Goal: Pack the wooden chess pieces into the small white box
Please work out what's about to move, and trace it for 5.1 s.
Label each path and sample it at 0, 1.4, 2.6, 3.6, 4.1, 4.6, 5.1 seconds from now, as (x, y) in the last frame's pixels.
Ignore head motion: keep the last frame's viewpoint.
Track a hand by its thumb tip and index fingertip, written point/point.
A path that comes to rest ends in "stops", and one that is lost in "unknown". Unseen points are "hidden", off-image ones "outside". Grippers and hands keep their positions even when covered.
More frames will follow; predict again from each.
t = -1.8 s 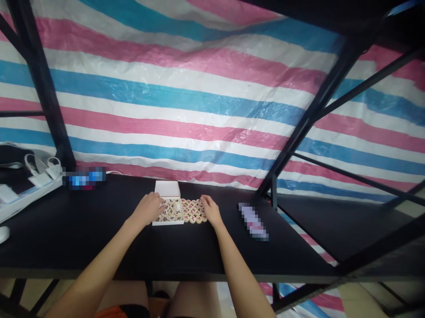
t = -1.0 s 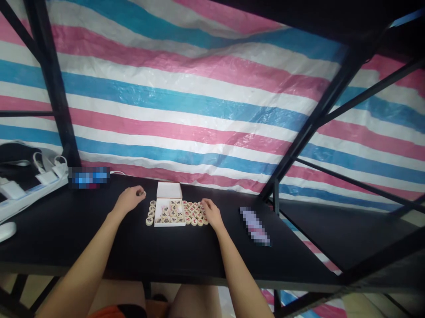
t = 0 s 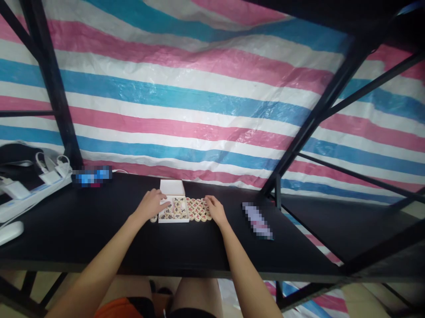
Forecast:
round wooden chess piece: (169, 206) (145, 198) (148, 204) stops
round wooden chess piece: (163, 216) (163, 216) (163, 216) (163, 213) (146, 200) (144, 214) (145, 213)
left hand: (168, 201)/(166, 200) (149, 199)/(150, 194) (147, 207)/(152, 196) (170, 210)/(165, 211) (153, 200)/(150, 201) (144, 211)/(141, 217) (154, 212)/(156, 212)

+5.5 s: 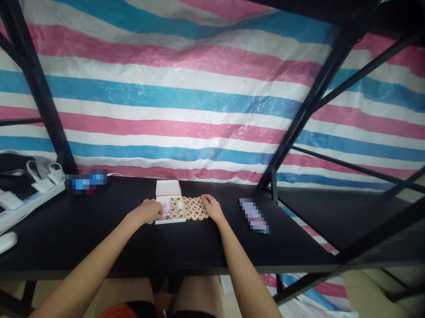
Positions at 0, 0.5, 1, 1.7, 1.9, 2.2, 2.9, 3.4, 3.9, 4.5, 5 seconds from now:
round wooden chess piece: (161, 216) (139, 212) (141, 222) hidden hidden hidden hidden (142, 221) stops
round wooden chess piece: (167, 217) (167, 217) (167, 217) (167, 215) (167, 215) (166, 216) (167, 217) (151, 196) (138, 204) stops
left hand: (163, 217)/(158, 222) (145, 210)/(142, 211) (141, 221)/(143, 220) (169, 217)/(166, 222) (166, 218)/(165, 222) (165, 219)/(166, 220) (166, 222)/(168, 221) (157, 200)/(157, 199) (143, 200)/(143, 200) (163, 208)/(161, 205) (176, 202)/(174, 205)

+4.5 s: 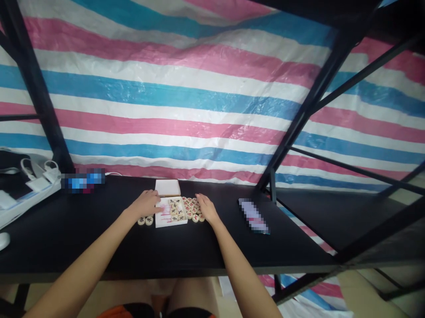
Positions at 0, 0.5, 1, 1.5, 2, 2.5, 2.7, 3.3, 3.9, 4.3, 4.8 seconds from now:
round wooden chess piece: (171, 202) (172, 202) (172, 201) (142, 198) (136, 208) stops
round wooden chess piece: hidden hidden hidden (178, 203) (178, 203) (177, 202) (177, 202) (172, 233) (172, 231) (169, 235) (168, 238)
left hand: (163, 208)/(160, 205) (175, 202)/(174, 205) (176, 200)/(174, 195) (146, 198)/(145, 199) (137, 208)/(138, 210) (135, 206)/(137, 203) (135, 207)/(138, 204) (162, 233)/(166, 231) (165, 238)/(171, 235) (166, 236)/(170, 235) (167, 239)/(170, 239)
right hand: (198, 196)/(194, 195) (199, 195)/(195, 195) (200, 194)/(195, 195) (200, 195)/(195, 195) (201, 195)/(196, 195) (181, 201)/(175, 200) (180, 204)/(175, 203) (177, 236)/(170, 226) (173, 236)/(173, 232) (171, 239)/(166, 231) (172, 241)/(170, 239)

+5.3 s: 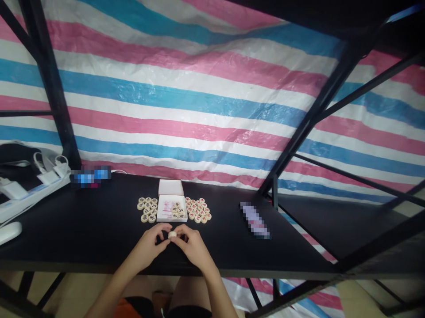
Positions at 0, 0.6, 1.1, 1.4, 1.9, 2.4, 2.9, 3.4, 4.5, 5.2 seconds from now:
round wooden chess piece: (172, 234) (156, 225) (138, 212) stops
round wooden chess piece: (177, 206) (177, 206) (175, 205) (176, 206) (173, 224) (170, 226) (171, 227) (170, 231) (173, 233) (169, 229)
left hand: (168, 240)/(172, 230) (154, 227)/(155, 220) (137, 216)/(136, 215) (137, 215)/(137, 214) (171, 230)/(173, 236) (169, 230)/(172, 228) (169, 231)/(170, 230) (172, 235)/(173, 232) (170, 232)/(171, 231) (168, 230)/(168, 227)
right hand: (172, 238)/(171, 236) (176, 238)/(172, 226) (180, 206)/(178, 204) (176, 203)/(176, 202) (172, 229)/(172, 225) (172, 230)/(170, 226) (171, 233)/(170, 224) (175, 235)/(170, 232) (173, 235)/(172, 235) (173, 231)/(169, 228)

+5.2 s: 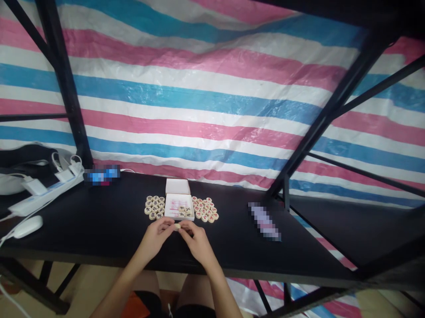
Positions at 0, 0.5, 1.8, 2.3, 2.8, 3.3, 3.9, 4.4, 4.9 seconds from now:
round wooden chess piece: (177, 226) (178, 226) (146, 216) stops
round wooden chess piece: (182, 209) (182, 209) (182, 210) (180, 227) (177, 226) (177, 226) (176, 228) (168, 221) (144, 198)
left hand: (176, 227)/(176, 224) (177, 232)/(178, 224) (177, 236)/(181, 235) (174, 227)/(177, 225) (176, 231)/(177, 230) (176, 230)/(177, 230) (176, 230)/(179, 227) (168, 221)/(168, 216) (146, 200)/(146, 198)
right hand: (181, 229)/(177, 226) (181, 231)/(179, 227) (183, 207)/(183, 207) (182, 228)/(176, 220) (178, 232)/(176, 224) (180, 229)/(176, 226) (180, 231)/(176, 224) (182, 233)/(177, 224) (182, 229)/(177, 224)

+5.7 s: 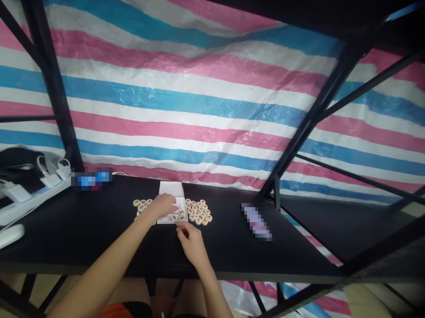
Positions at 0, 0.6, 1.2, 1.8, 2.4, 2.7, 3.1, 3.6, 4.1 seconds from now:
round wooden chess piece: (180, 212) (181, 210) (173, 227) (173, 227) (173, 229) (173, 231) (172, 230) (171, 236) (171, 228)
left hand: (178, 208)/(176, 209) (182, 212)/(184, 211) (172, 231)/(175, 229) (171, 230)/(173, 229) (173, 232)/(171, 231) (171, 228)/(171, 235) (172, 234)/(172, 227) (170, 236)/(173, 237) (168, 230)/(170, 226)
right hand: (180, 229)/(174, 227) (184, 226)/(182, 222) (175, 230)/(175, 232) (176, 230)/(172, 230) (174, 233)/(171, 223) (176, 232)/(172, 230) (174, 236)/(172, 225) (174, 238)/(173, 237) (176, 230)/(173, 227)

